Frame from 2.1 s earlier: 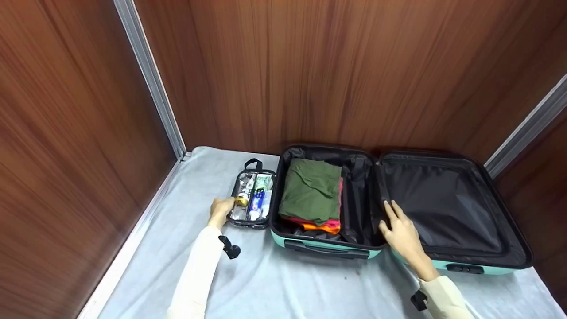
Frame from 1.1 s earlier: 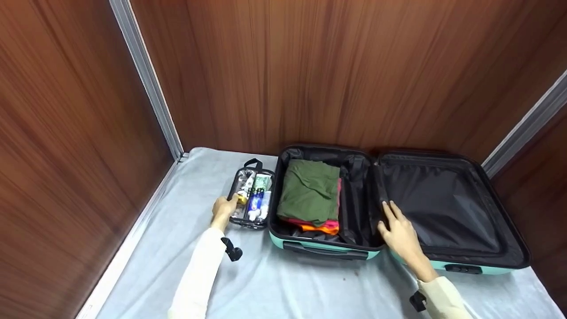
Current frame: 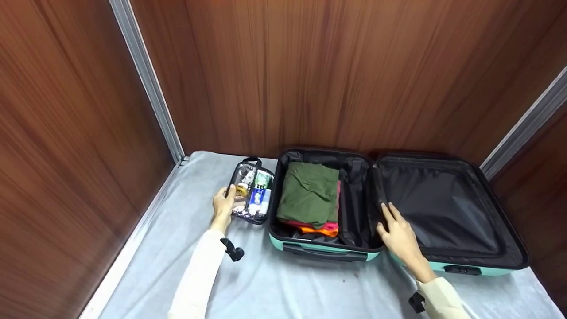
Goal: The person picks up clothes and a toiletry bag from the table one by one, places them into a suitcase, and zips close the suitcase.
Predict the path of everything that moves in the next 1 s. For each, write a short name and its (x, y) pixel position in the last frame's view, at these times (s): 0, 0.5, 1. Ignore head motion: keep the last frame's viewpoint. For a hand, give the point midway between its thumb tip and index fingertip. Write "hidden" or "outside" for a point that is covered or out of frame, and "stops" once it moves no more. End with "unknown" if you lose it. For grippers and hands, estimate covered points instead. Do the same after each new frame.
clear toiletry bag with black trim: (252, 192) (243, 183) (242, 170)
left hand: (240, 185) (231, 178) (228, 167)

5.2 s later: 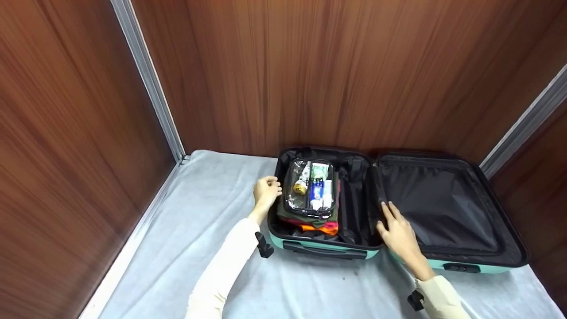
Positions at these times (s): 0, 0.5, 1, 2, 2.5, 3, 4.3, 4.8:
right hand: (385, 209) (385, 209) (393, 208) (445, 222) (476, 244) (483, 260) unknown

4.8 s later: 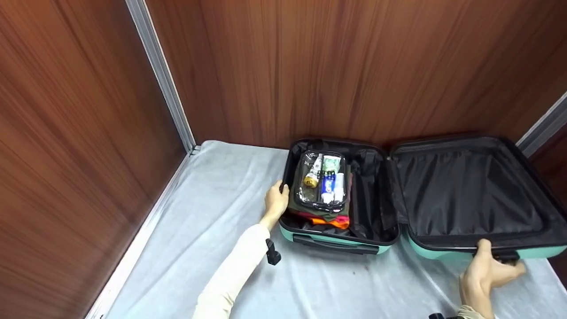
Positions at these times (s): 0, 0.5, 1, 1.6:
mint green hard-shell suitcase: (413, 198) (415, 191) (415, 182) (411, 175)
right hand: (501, 244) (504, 232) (497, 218) (475, 211)

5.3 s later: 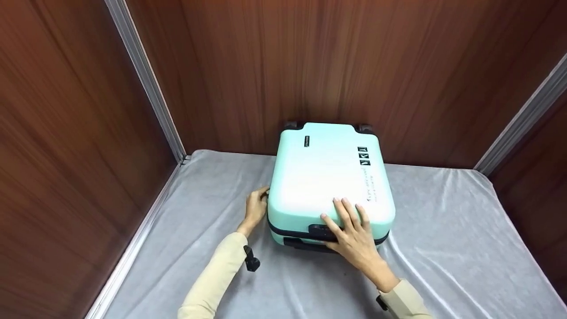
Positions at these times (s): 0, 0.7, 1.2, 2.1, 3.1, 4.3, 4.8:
left hand: (274, 187) (274, 167) (282, 166) stops
right hand: (327, 226) (327, 223) (326, 223) (336, 214) (383, 195) (396, 194) (389, 198)

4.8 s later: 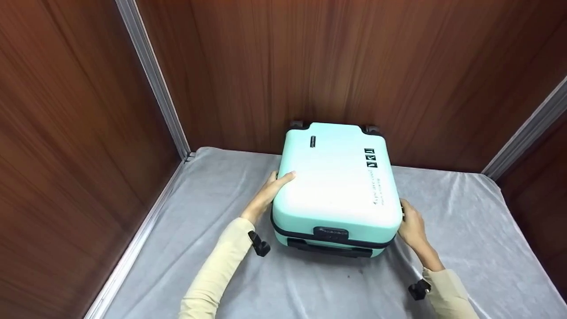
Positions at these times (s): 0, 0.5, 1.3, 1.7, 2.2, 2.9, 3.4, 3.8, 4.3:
right hand: (396, 201) (397, 206) (401, 213) (399, 214) (399, 215) (403, 219) (407, 226) (402, 226) (401, 228)

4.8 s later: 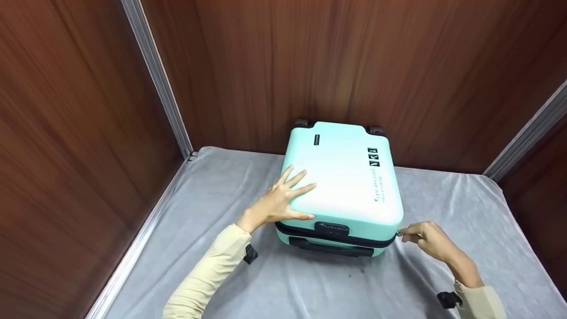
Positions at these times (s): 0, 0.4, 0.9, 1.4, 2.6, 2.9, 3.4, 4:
right hand: (406, 233) (403, 237) (407, 234) (405, 249) (396, 253) (388, 253) stops

